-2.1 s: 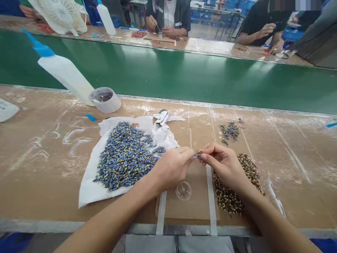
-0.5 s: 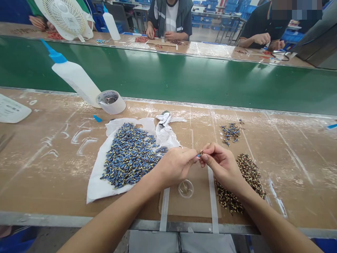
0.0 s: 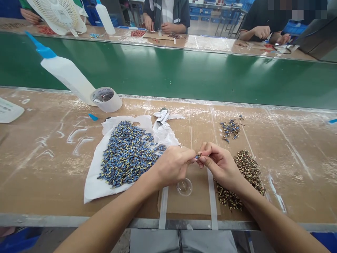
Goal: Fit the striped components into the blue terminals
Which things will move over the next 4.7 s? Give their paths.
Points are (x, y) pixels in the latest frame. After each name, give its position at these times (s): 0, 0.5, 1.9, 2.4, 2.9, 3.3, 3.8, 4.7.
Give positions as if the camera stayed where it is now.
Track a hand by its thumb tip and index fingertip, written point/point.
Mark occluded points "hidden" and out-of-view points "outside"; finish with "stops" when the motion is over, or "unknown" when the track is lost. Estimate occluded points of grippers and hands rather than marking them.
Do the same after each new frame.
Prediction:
blue terminal with striped component: (198, 156) (198, 154) (234, 131) hidden hidden hidden hidden hidden
thin wooden glue stick: (184, 184) (184, 184) (184, 184) (184, 184) (182, 186) (182, 186) (185, 185) (199, 154)
small blue terminal: hidden hidden (154, 132) (174, 143) (189, 151) (188, 148) (187, 149) (193, 158)
left hand: (192, 158)/(193, 167) (194, 158)/(194, 165) (154, 135)/(157, 125) (173, 143)/(176, 145) (186, 152)/(193, 153) (185, 149)/(190, 152) (185, 151)/(190, 149) (194, 161)/(194, 161)
right hand: (200, 157)/(206, 163) (200, 156)/(201, 159) (234, 131)/(232, 131) (190, 173)/(186, 173) (184, 183)/(183, 185) (182, 184)/(180, 186) (187, 184)/(188, 188) (207, 152)/(206, 151)

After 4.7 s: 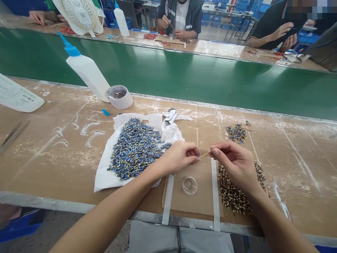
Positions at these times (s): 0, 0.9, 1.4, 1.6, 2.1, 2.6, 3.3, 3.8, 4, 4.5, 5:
thin wooden glue stick: (205, 154) (203, 154) (204, 153) (200, 169) (189, 180) stops
small blue terminal: (199, 157) (199, 158) (199, 158) (198, 159) (198, 157) (198, 156) (198, 152) (201, 149) (202, 150) stops
small black-and-gold striped component: hidden hidden hidden hidden hidden (220, 158) (212, 149) (206, 148) stops
left hand: (200, 160)/(200, 160) (200, 161)/(199, 161) (200, 161)/(199, 161) (197, 160)/(199, 161) (197, 158)/(198, 159) (197, 157)/(198, 158) (198, 155)/(200, 156) (200, 151)/(203, 153) (201, 151)/(202, 155) (199, 149)/(200, 154) (198, 150)/(198, 156)
right hand: (214, 152)/(213, 151) (209, 154)/(207, 154) (211, 153)/(210, 153) (206, 168)/(203, 170) (232, 151)/(230, 153) (226, 161)/(221, 163) (215, 152)/(213, 153) (209, 150)/(207, 151) (207, 151)/(207, 152) (207, 152)/(208, 155) (206, 154)/(208, 157)

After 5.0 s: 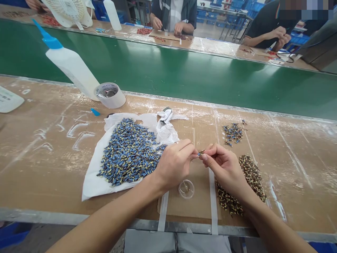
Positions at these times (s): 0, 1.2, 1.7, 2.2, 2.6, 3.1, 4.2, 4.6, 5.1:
small blue terminal: (199, 155) (198, 151) (200, 154) (199, 157) (199, 157) (199, 152) (199, 158) (239, 131) (245, 128)
small black-and-gold striped component: (202, 153) (201, 150) (202, 152) (201, 155) (201, 155) (201, 151) (201, 156) (240, 129) (246, 126)
left hand: (195, 153)/(195, 159) (196, 154)/(197, 154) (197, 155)/(193, 161) (194, 157)/(192, 164) (194, 156)/(194, 163) (196, 155)/(197, 158) (192, 159)/(193, 167) (172, 157)/(171, 160) (171, 149)/(171, 154)
right hand: (203, 156)/(205, 160) (204, 154)/(203, 153) (204, 156)/(205, 159) (202, 158)/(205, 163) (203, 157)/(207, 164) (205, 154)/(204, 154) (201, 159)/(204, 163) (241, 132)/(241, 132) (246, 130)/(244, 128)

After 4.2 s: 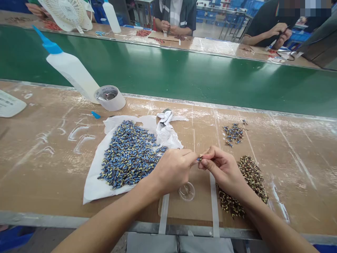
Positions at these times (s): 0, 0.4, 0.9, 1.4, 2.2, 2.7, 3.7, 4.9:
thin wooden glue stick: (185, 188) (185, 188) (185, 188) (185, 188) (186, 189) (189, 188) (202, 155) (198, 182)
small blue terminal: (199, 160) (239, 132) (246, 128) hidden hidden hidden hidden hidden
small black-and-gold striped component: (201, 157) (241, 129) (247, 126) hidden hidden hidden hidden hidden
small blue terminal: hidden hidden (177, 151) (183, 151) (189, 151) (191, 154) (197, 161) (197, 162)
left hand: (192, 161)/(193, 168) (172, 159)/(172, 162) (171, 151)/(171, 156) (180, 151)/(185, 153) (187, 154)/(193, 151) (189, 156)/(193, 157) (199, 164)/(198, 164) (196, 165)/(198, 166)
right hand: (201, 161)/(204, 164) (242, 133)/(241, 133) (247, 130)/(244, 128) (231, 138)/(226, 137) (185, 185)/(186, 188) (191, 186)/(192, 189) (209, 154)/(208, 153) (206, 177)/(205, 180)

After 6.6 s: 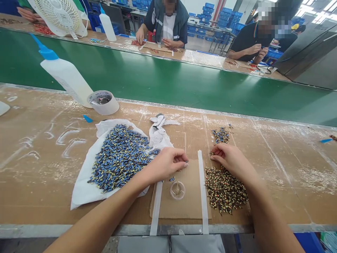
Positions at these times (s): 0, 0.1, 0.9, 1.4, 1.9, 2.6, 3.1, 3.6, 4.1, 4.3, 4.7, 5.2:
small blue terminal: (187, 164) (186, 164) (187, 153) (188, 155) (190, 157) (189, 161) (188, 162) (190, 155) (190, 156) (190, 159) (189, 161) (188, 161)
small black-and-gold striped component: (212, 154) (211, 153) (195, 151) (192, 153) (192, 155) (191, 159) (190, 161) (193, 153) (193, 154) (192, 157) (191, 159) (189, 159)
left hand: (187, 165)/(187, 166) (187, 164)/(188, 166) (184, 155)/(189, 156) (188, 155)/(188, 159) (186, 156)/(188, 159) (184, 162)/(185, 166) (183, 164)/(183, 169) (189, 157)/(191, 159) (187, 157)/(189, 163) (187, 159)/(188, 164) (186, 161)/(187, 166) (183, 161)/(185, 167)
right hand: (213, 157)/(214, 156) (213, 155)/(212, 156) (196, 155)/(196, 154) (194, 156)/(194, 156) (193, 158)/(195, 160) (192, 163)/(194, 166) (192, 165)/(194, 168) (194, 156)/(194, 157) (194, 157)/(195, 159) (193, 160)/(196, 164) (192, 162)/(195, 166) (190, 162)/(193, 167)

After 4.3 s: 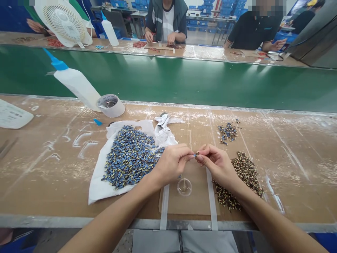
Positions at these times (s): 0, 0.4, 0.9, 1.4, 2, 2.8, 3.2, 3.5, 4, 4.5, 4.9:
small blue terminal: (195, 155) (194, 158) (193, 158) (195, 152) (195, 157) (193, 156) (219, 134) (232, 128) hidden hidden hidden
small black-and-gold striped component: (197, 153) (196, 155) (195, 156) (197, 150) (196, 154) (195, 154) (221, 133) (234, 127) hidden hidden hidden
small blue terminal: hidden hidden hidden hidden hidden hidden hidden hidden (158, 142) (188, 149) (193, 156)
left hand: (192, 156)/(193, 161) (191, 157)/(193, 163) (188, 158)/(191, 163) (192, 154)/(191, 160) (192, 158)/(192, 165) (189, 158)/(189, 165) (158, 152)/(156, 152) (152, 153)/(152, 154) (158, 142)/(155, 145) (186, 150)/(192, 150) (196, 158)/(195, 157)
right hand: (198, 157)/(201, 160) (197, 158)/(201, 163) (195, 159)/(199, 163) (198, 152)/(198, 154) (198, 158)/(200, 162) (196, 155)/(198, 160) (221, 135)/(220, 137) (232, 130)/(232, 127) (226, 133)/(226, 129) (203, 154)/(199, 153) (196, 156)/(194, 156)

